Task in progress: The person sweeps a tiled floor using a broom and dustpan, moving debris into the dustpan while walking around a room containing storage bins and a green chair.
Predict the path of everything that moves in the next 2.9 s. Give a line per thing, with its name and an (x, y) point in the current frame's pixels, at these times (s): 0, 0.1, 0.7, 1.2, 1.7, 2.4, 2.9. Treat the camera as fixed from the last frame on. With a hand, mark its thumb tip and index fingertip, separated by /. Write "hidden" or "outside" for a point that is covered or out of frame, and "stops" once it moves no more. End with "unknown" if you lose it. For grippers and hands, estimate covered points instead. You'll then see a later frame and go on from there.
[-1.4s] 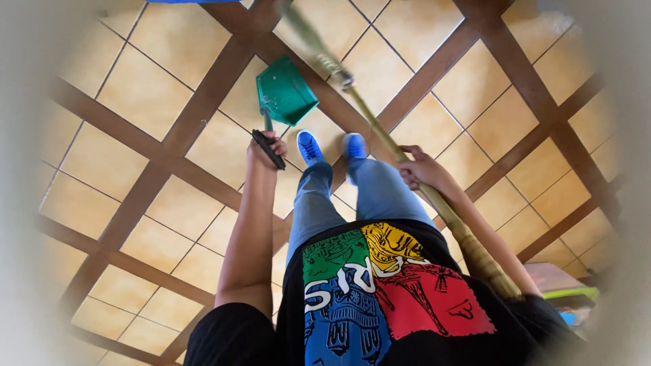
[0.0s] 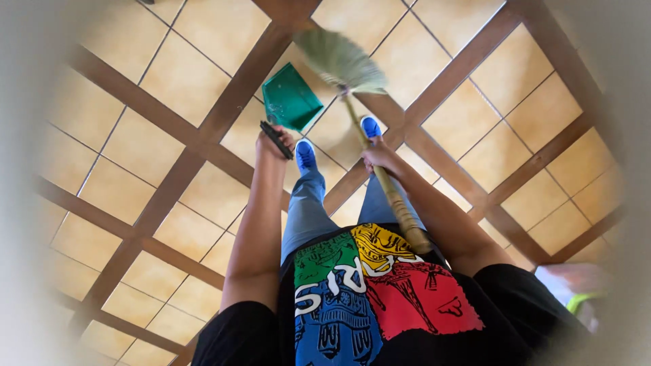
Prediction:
green long-handled dustpan: (289, 102) (285, 106) (278, 114) (277, 121) (251, 147) (212, 161) (195, 174)
straw broom with bamboo-like handle: (361, 132) (349, 143) (385, 141) (360, 168) (342, 171) (295, 213) (278, 194)
left hand: (282, 126)/(280, 130) (278, 126)/(276, 129) (269, 146)/(267, 149) (258, 153)/(256, 156) (238, 170)/(239, 175) (189, 198)/(189, 200) (177, 201)/(174, 206)
right hand: (363, 154)/(369, 140) (355, 164)/(359, 150) (379, 159)/(387, 147) (369, 191)/(372, 173) (336, 195)/(340, 182) (302, 238)/(308, 220) (281, 214)/(283, 195)

